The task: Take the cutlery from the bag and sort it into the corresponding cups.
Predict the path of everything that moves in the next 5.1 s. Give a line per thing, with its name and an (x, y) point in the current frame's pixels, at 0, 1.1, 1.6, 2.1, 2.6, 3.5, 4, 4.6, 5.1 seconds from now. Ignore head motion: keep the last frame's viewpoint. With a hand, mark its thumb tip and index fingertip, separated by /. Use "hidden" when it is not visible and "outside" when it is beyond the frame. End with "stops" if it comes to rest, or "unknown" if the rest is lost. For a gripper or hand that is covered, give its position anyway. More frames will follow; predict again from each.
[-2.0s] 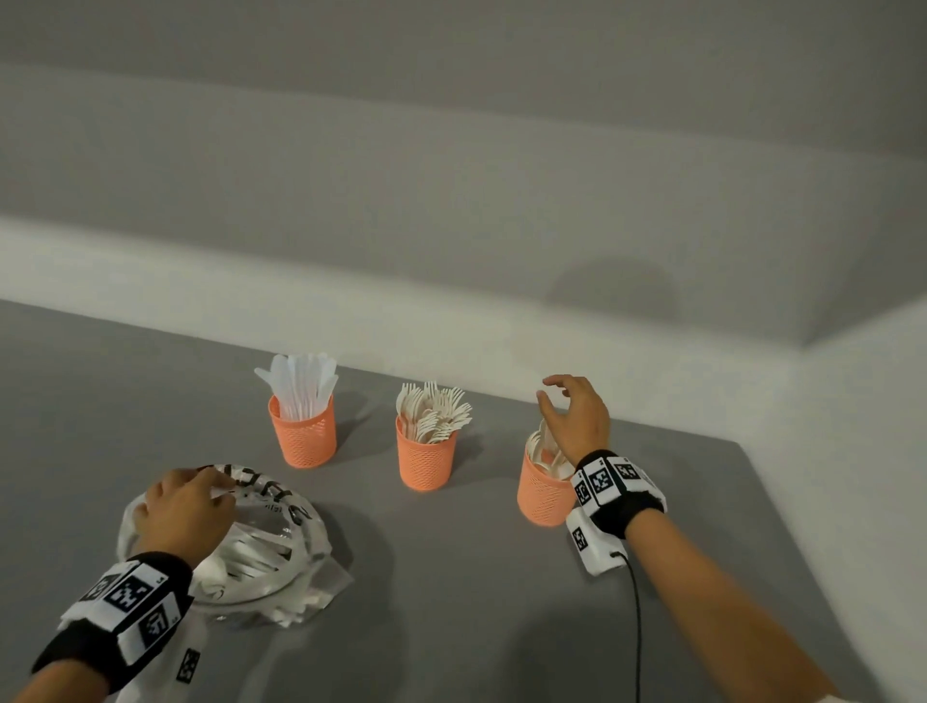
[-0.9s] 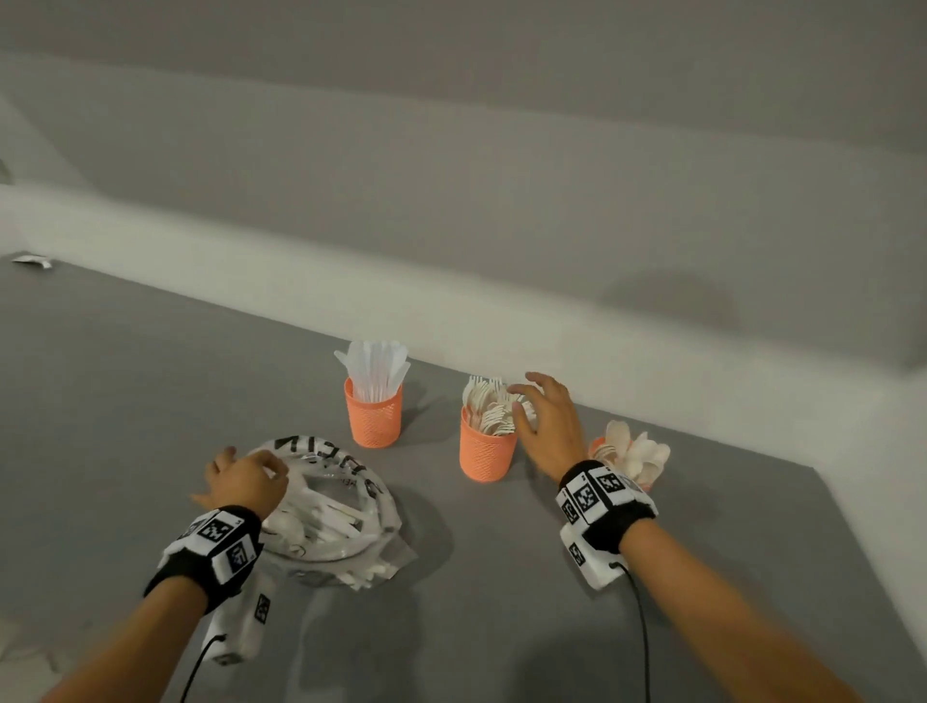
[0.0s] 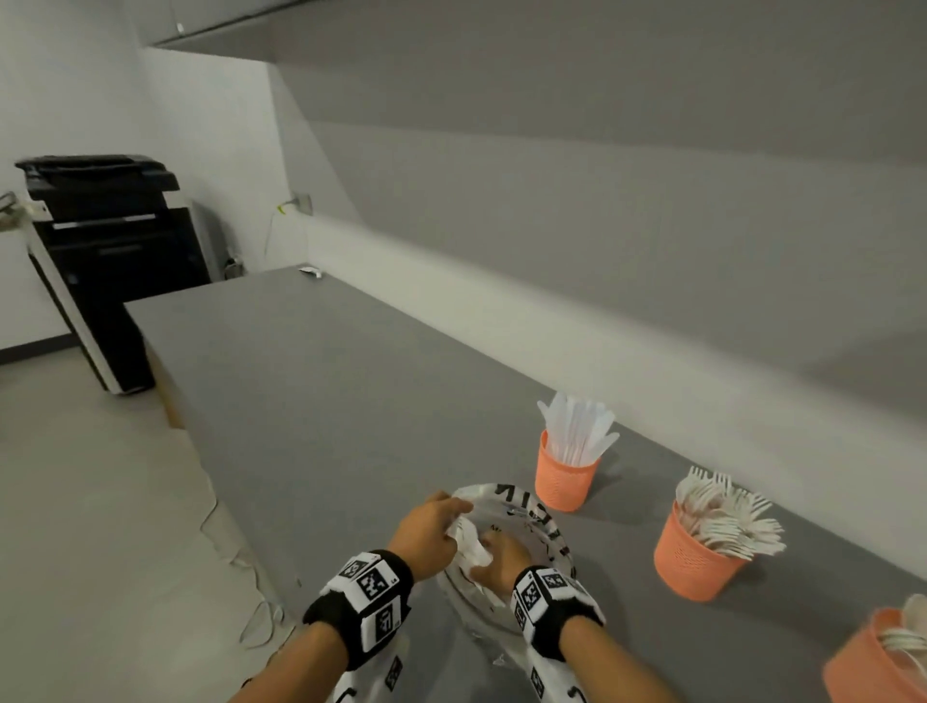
clear plastic bag with black lettering: (507, 558) (501, 550) (506, 550) (576, 551) stops
bunch of white plastic cutlery: (471, 546) (476, 540) (480, 526) (644, 459) (877, 549) (838, 546) (880, 594) (898, 603) (846, 580)
left hand: (443, 532)/(470, 506) (446, 514)/(449, 481) (445, 500)/(442, 473) (526, 453)/(543, 459) (778, 546)/(844, 582) (897, 529)/(901, 551) outside (851, 517)/(862, 538) (801, 522)/(776, 491)
right hand: (469, 569)/(478, 550) (479, 563)/(494, 552) (476, 544)/(478, 543) (616, 436)/(626, 460) (827, 510)/(832, 533) (813, 580)/(896, 569) (827, 582)/(826, 598) (869, 570)/(850, 571) (821, 552)/(809, 568)

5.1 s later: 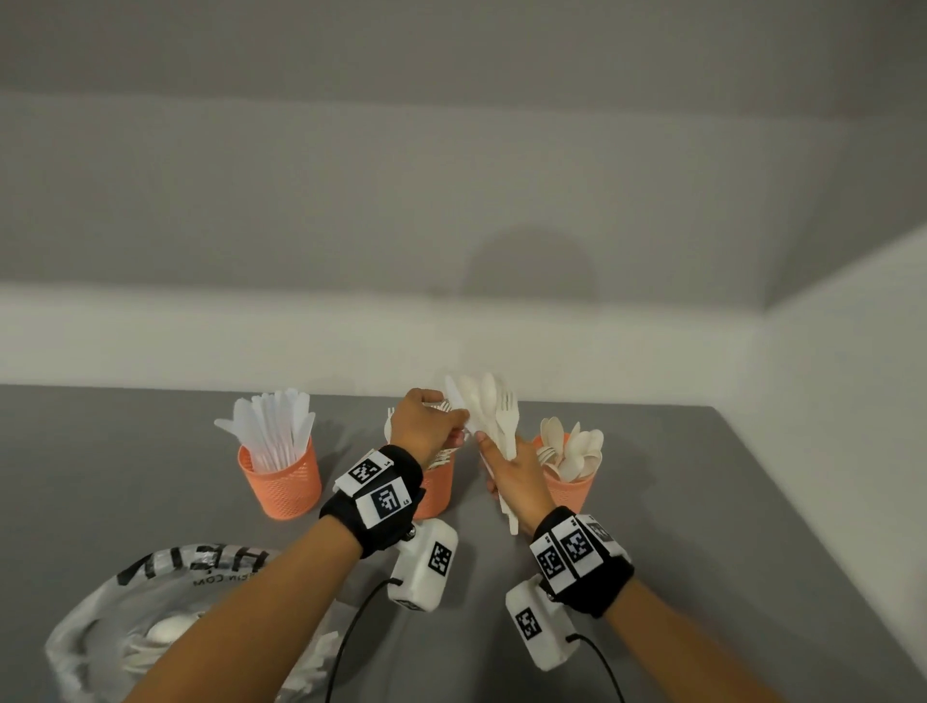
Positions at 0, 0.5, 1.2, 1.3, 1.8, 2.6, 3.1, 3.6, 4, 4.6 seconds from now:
bunch of white plastic cutlery: (497, 439) (488, 433) (471, 432) (467, 432) (507, 439) (521, 428) (533, 441) (529, 447) (545, 444) (540, 430)
white plastic knife: (458, 403) (279, 349) hidden hidden hidden hidden hidden hidden hidden hidden
small bunch of white plastic forks: hidden hidden hidden hidden (466, 430) (493, 410) (448, 422) (486, 439) (493, 450) (490, 427)
left hand: (463, 413)/(443, 397) (255, 323)/(245, 310) (305, 399)/(300, 371) (351, 377)/(351, 357) (439, 386)/(462, 392) (516, 400)/(510, 403) (455, 361)/(456, 374) (540, 395)/(525, 403) (532, 407)/(528, 431) (527, 391)/(530, 401)
right hand: (479, 428)/(476, 445) (466, 423)/(468, 435) (451, 418)/(441, 419) (447, 421)/(437, 424) (483, 425)/(470, 432) (502, 439)/(497, 425) (512, 425)/(514, 454) (506, 440)/(501, 453) (530, 421)/(512, 442) (529, 410)/(509, 415)

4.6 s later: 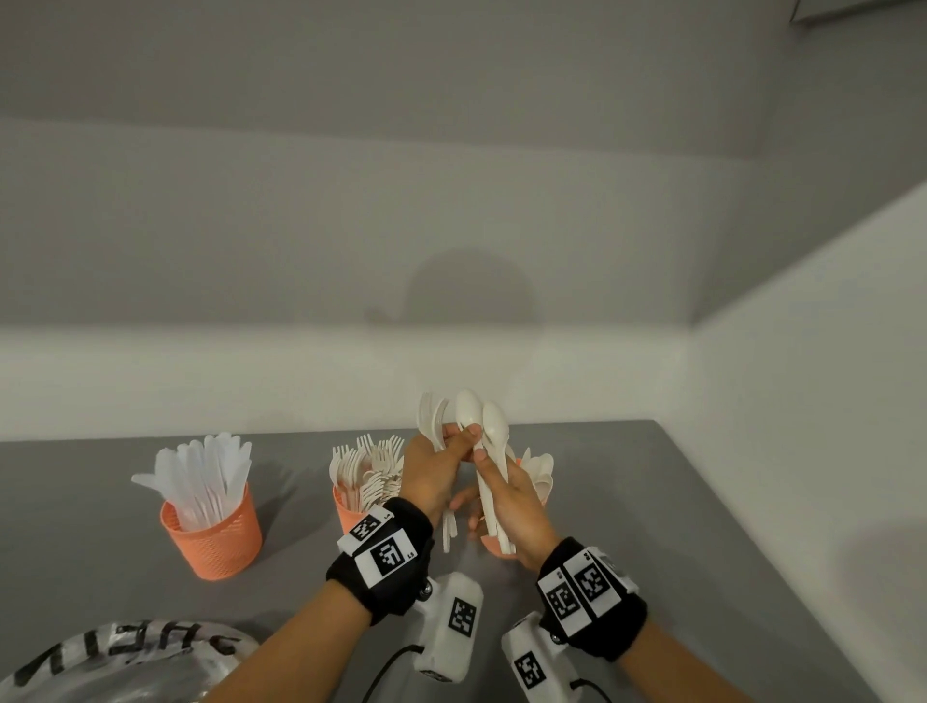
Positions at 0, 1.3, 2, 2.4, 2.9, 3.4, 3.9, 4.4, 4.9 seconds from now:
bunch of white plastic cutlery: (490, 464) (506, 476) (517, 456) (548, 415) (528, 438) (519, 464) hidden hidden hidden
small bunch of white plastic forks: (439, 464) (453, 466) (447, 416) (301, 406) (329, 453) hidden hidden hidden hidden
left hand: (475, 424)/(479, 434) (473, 421)/(467, 441) (490, 387)/(472, 392) (309, 367)/(318, 398) (331, 419)/(351, 438) (353, 444)/(341, 412) (395, 443)/(368, 452) (295, 389)/(301, 392) (160, 587)/(133, 610)
right hand: (478, 443)/(458, 450) (504, 442)/(468, 470) (503, 447)/(494, 428) (536, 393)/(544, 401) (512, 427)/(517, 429) (505, 438)/(497, 418) (472, 463)/(496, 447) (418, 460)/(408, 449) outside

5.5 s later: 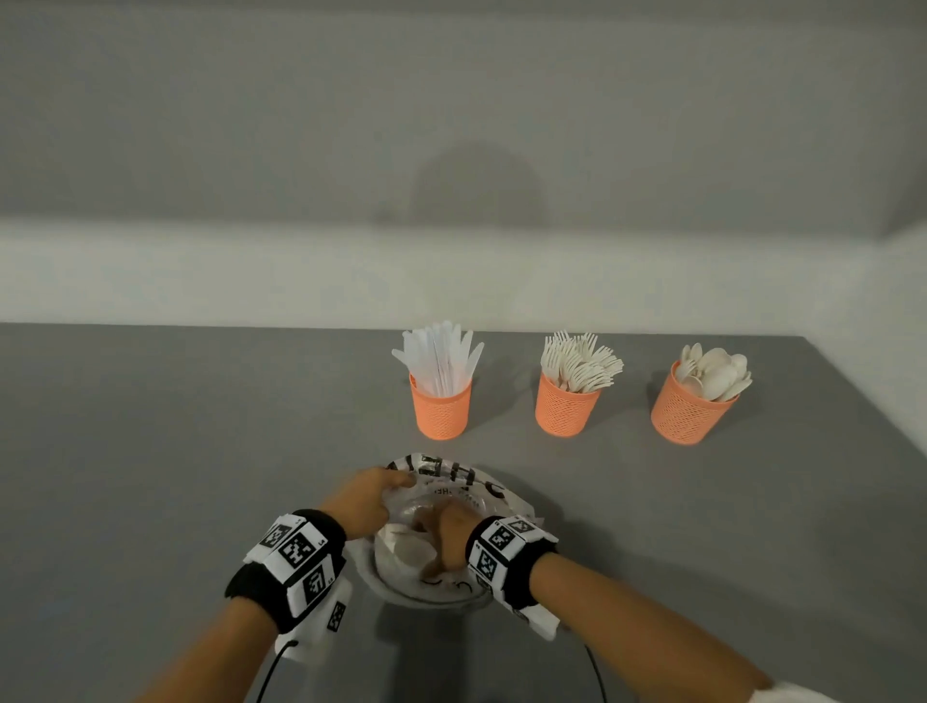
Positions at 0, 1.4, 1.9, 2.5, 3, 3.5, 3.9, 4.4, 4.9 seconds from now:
clear plastic bag with black lettering: (437, 529) (471, 507) (486, 505) (484, 508) (468, 501) (444, 472) stops
bunch of white plastic spoons, knives and fork: (408, 551) (441, 509) (461, 502) (463, 498) (441, 487) (565, 397) (654, 397) (700, 378) (678, 379)
left hand: (378, 505)/(417, 476) (410, 494)/(437, 463) (412, 489)/(438, 457) (414, 495)/(430, 454) (386, 481)/(403, 440) (446, 388)/(457, 399) (586, 414)/(630, 437) (732, 383)/(702, 379) (716, 369)/(698, 383)
right hand: (418, 571)/(420, 535) (454, 528)/(466, 510) (464, 528)/(481, 501) (477, 525)/(454, 477) (434, 517)/(428, 488) (540, 380)/(542, 390) (614, 378)/(616, 389) (666, 382)/(665, 365) (636, 405)/(637, 406)

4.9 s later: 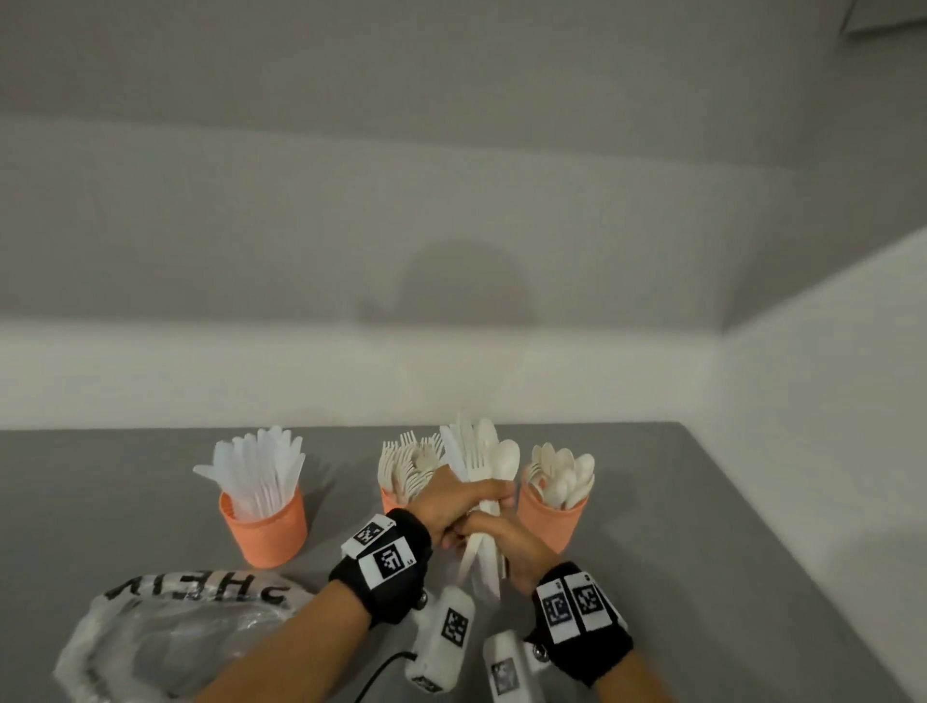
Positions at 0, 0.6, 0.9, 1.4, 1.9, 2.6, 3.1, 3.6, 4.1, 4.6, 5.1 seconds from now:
bunch of white plastic spoons, knives and fork: (485, 496) (491, 505) (491, 500) (482, 490) (483, 492) (479, 495) (457, 496) (454, 498) (448, 498) (446, 502) (462, 490)
small bunch of white plastic knives: hidden (471, 480) (456, 481) (451, 476) (450, 475) (284, 417) (245, 462) hidden hidden hidden hidden
white plastic knife: hidden hidden hidden hidden hidden (477, 475) (452, 477) (447, 476) (439, 478) (425, 474) (397, 424)
white plastic fork: hidden hidden hidden hidden hidden (484, 499) (468, 506) (464, 507) (458, 508) (452, 511) (468, 502)
left hand: (521, 484)/(510, 498) (479, 450)/(479, 447) (463, 452)/(467, 462) (444, 458)/(461, 466) (450, 450)/(473, 464) (293, 359)/(287, 394) (271, 425)/(259, 428) (293, 441)/(281, 443) (311, 443)/(252, 419) (425, 421)/(414, 429) (367, 372)/(367, 365)
right hand: (449, 526)/(449, 528) (461, 485)/(451, 497) (461, 493)/(444, 487) (457, 491)/(446, 491) (453, 492)/(447, 479) (449, 482)/(453, 497) (440, 489)/(423, 482) (435, 489)/(417, 482) (427, 493)/(408, 487) (416, 500)/(402, 497) (438, 472)/(435, 507)

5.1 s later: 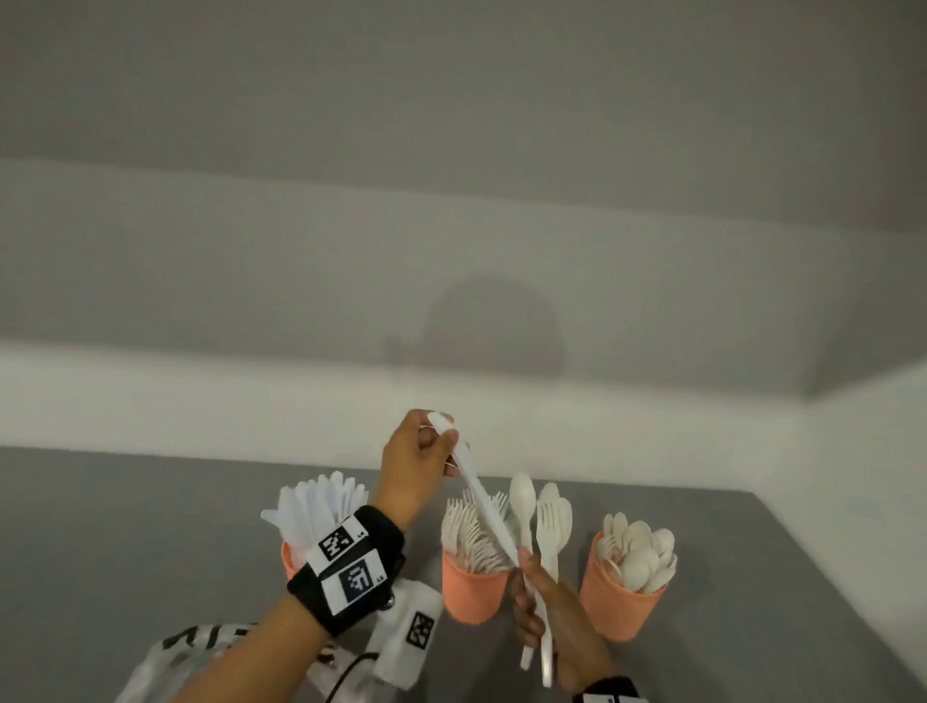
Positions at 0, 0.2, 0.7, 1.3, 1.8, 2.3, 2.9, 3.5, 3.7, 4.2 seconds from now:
bunch of white plastic spoons, knives and fork: (542, 568) (536, 565) (509, 559) (510, 564) (554, 575) (571, 558) (597, 571) (596, 573) (588, 570) (580, 573)
white plastic knife: (475, 488) (361, 448) (303, 517) hidden hidden hidden hidden hidden hidden hidden
white plastic fork: (549, 583) (544, 584) (516, 572) (519, 578) (549, 574) (543, 569) (481, 475) hidden hidden hidden
left hand: (446, 430)/(447, 424) (340, 394)/(335, 362) (304, 486)/(304, 481) (335, 486)/(335, 472) (555, 529)/(542, 523) (511, 478)/(522, 485) (474, 433)/(480, 411) (523, 497)/(506, 504) (566, 513)/(555, 510) (560, 486)/(567, 503)
right hand: (517, 545)/(512, 584) (510, 552)/(493, 566) (478, 549)/(479, 568) (480, 556)/(488, 581) (523, 555)/(528, 590) (563, 555)/(545, 587) (593, 555)/(566, 563) (604, 556)/(568, 560) (594, 550)/(563, 556) (570, 567)/(550, 587)

